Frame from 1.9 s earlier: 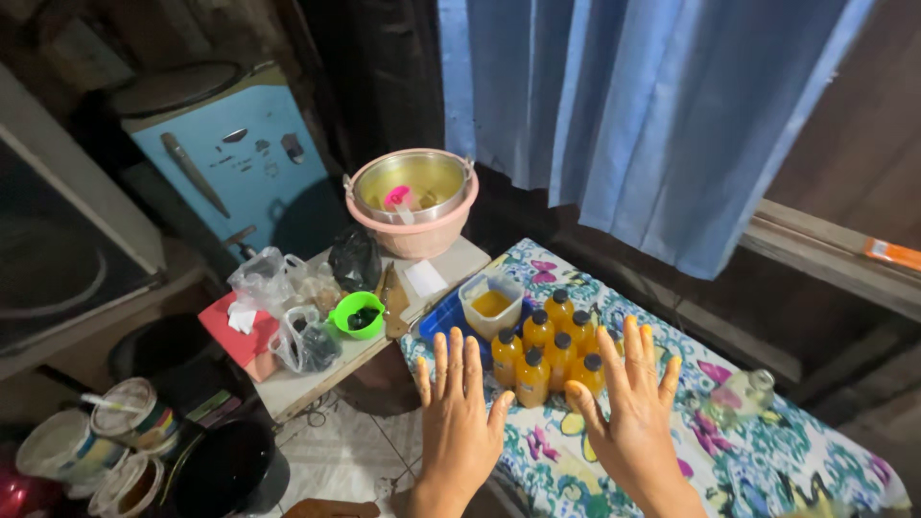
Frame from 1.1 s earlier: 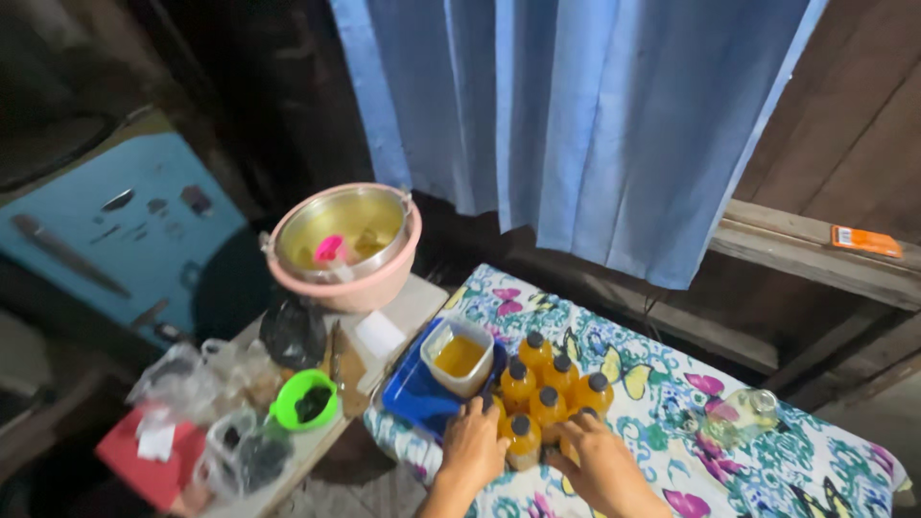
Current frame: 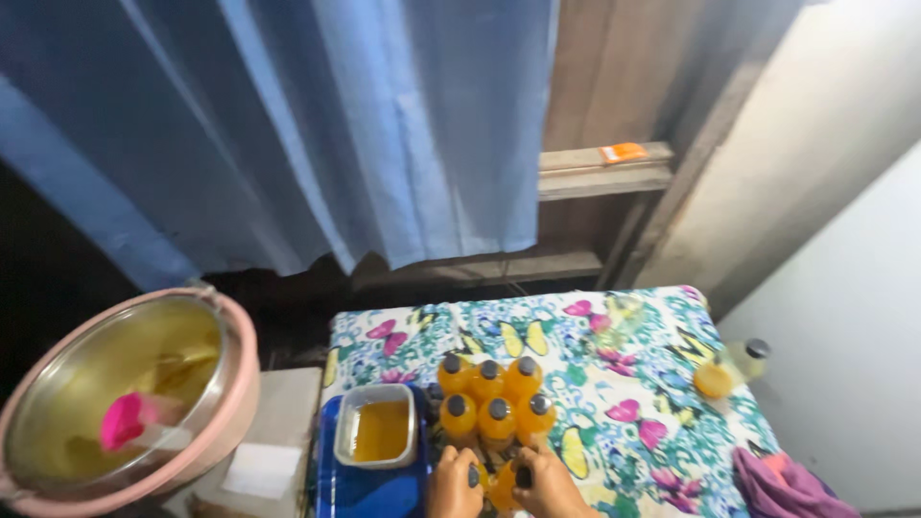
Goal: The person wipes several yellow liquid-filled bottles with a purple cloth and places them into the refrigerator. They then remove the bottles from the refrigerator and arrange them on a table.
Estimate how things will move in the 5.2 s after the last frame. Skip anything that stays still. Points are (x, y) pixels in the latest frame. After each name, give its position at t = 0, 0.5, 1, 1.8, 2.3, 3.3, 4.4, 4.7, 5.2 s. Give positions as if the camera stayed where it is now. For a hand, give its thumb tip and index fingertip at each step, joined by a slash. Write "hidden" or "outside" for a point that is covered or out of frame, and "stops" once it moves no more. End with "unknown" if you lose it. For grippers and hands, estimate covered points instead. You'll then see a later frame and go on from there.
yellow juice bottle with black cap: (476, 481) (676, 511) outside outside hidden hidden outside outside outside
yellow juice bottle with black cap: (508, 485) outside outside hidden hidden hidden outside outside outside
left hand: (475, 484)/(475, 466) (678, 512)/(683, 493) outside unknown
right hand: (517, 490)/(515, 467) outside/(760, 515) outside unknown

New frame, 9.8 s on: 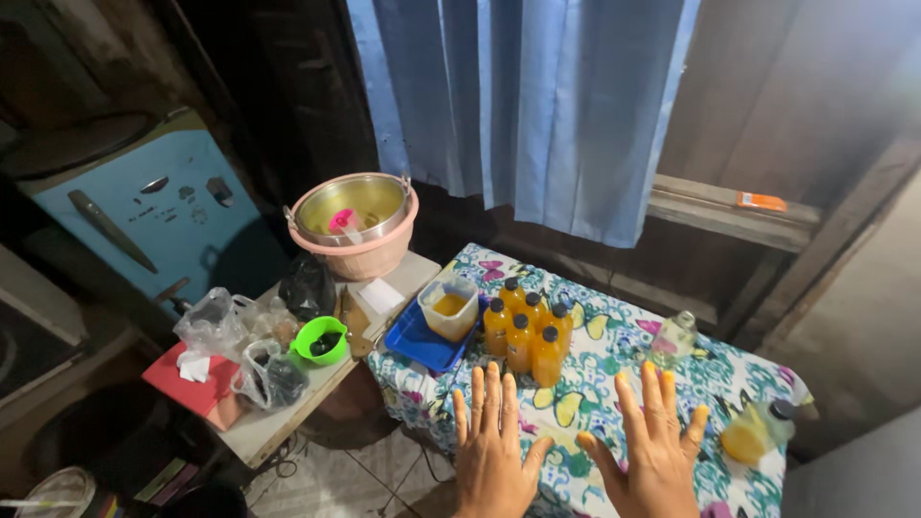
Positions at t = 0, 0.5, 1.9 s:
yellow juice bottle with black cap: (520, 344) (520, 344) (536, 394)
yellow juice bottle with black cap: (547, 357) (547, 357) (556, 408)
left hand: (551, 441)/(506, 378) (510, 370)/(499, 350) (533, 390)/(541, 384)
right hand: (586, 437)/(623, 380) (548, 362)/(552, 335) (561, 408)/(571, 398)

